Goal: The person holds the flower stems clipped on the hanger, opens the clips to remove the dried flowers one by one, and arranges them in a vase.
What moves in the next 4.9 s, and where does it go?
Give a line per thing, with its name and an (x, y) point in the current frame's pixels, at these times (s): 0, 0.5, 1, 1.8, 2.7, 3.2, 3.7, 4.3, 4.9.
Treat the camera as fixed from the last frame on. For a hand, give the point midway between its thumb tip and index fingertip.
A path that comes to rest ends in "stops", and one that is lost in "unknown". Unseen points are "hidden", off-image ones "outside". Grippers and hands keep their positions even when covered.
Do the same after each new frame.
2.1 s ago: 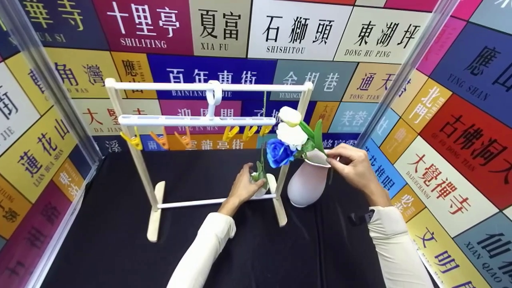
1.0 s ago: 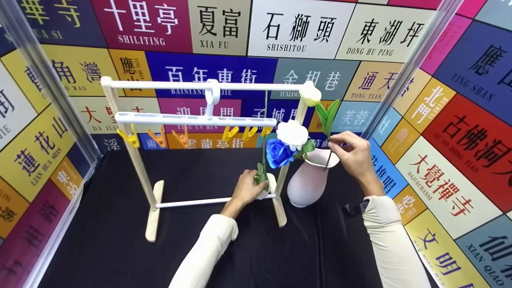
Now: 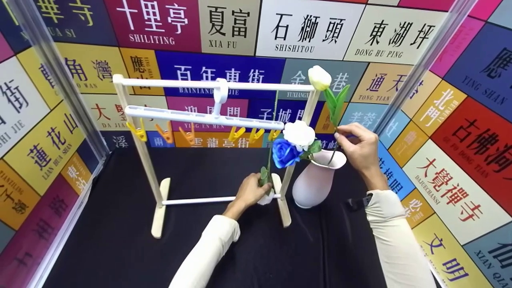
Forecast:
pale yellow tulip with green leaves: (333, 105) (328, 110) (326, 119) (318, 134) (327, 157) (316, 165) stops
pale pink rose with long leafy stem: (268, 168) (268, 169) (268, 170) (267, 171) (262, 174) (261, 176) (259, 178) stops
left hand: (273, 181) (273, 181) (272, 183) (270, 184) (266, 188) (265, 189) (262, 190) stops
right hand: (341, 130) (338, 133) (336, 140) (332, 151) (337, 149) (343, 141) (328, 133) (287, 142) (265, 152)

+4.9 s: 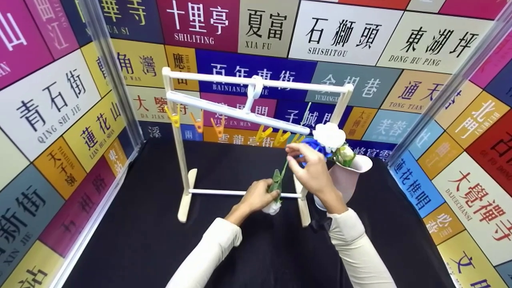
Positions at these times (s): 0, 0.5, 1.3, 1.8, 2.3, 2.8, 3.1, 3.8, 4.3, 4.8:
pale pink rose with long leafy stem: (281, 176) (278, 179) (277, 177) (276, 177) (276, 176) (276, 177) (276, 176) (273, 183) (265, 193) (258, 196)
left hand: (282, 189) (280, 188) (277, 189) (274, 190) (274, 190) (274, 191) (274, 191) (273, 193) (266, 200) (259, 202)
right hand: (292, 149) (288, 163) (296, 150) (297, 140) (298, 139) (296, 138) (297, 138) stops

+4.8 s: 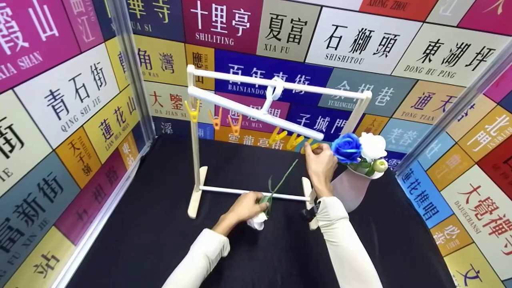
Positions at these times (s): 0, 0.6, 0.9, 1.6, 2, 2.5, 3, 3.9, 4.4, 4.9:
pale pink rose with long leafy stem: (270, 197) (267, 195) (267, 196) (264, 199) (260, 201) (255, 208) (258, 210) (263, 215) (273, 217) (288, 209)
white hanger with yellow and orange clips: (257, 114) (267, 116) stops
left hand: (270, 202) (266, 201) (266, 202) (261, 205) (254, 209) (250, 214) (252, 215) (255, 218) (269, 216) (281, 197)
right hand: (315, 142) (309, 147) (303, 155) (301, 165) (297, 171) (291, 186) (291, 196) (296, 206) (309, 209) (326, 207)

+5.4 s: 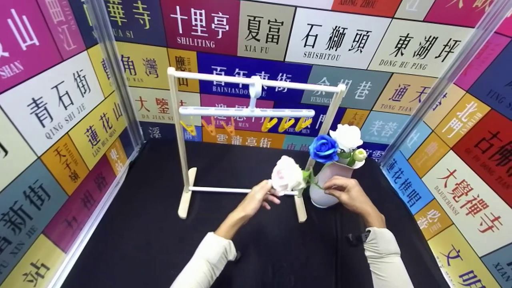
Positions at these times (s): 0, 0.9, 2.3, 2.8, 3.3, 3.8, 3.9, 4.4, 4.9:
pale pink rose with long leafy stem: (300, 177) (373, 139) (394, 114) (402, 114) (398, 119) (388, 127) (386, 128) (379, 128) (366, 142)
left hand: (280, 182) (322, 177) (342, 162) stops
right hand: (329, 187) (373, 161) (378, 137) (380, 138) (374, 144) (367, 153) (366, 154) (364, 161) (365, 160)

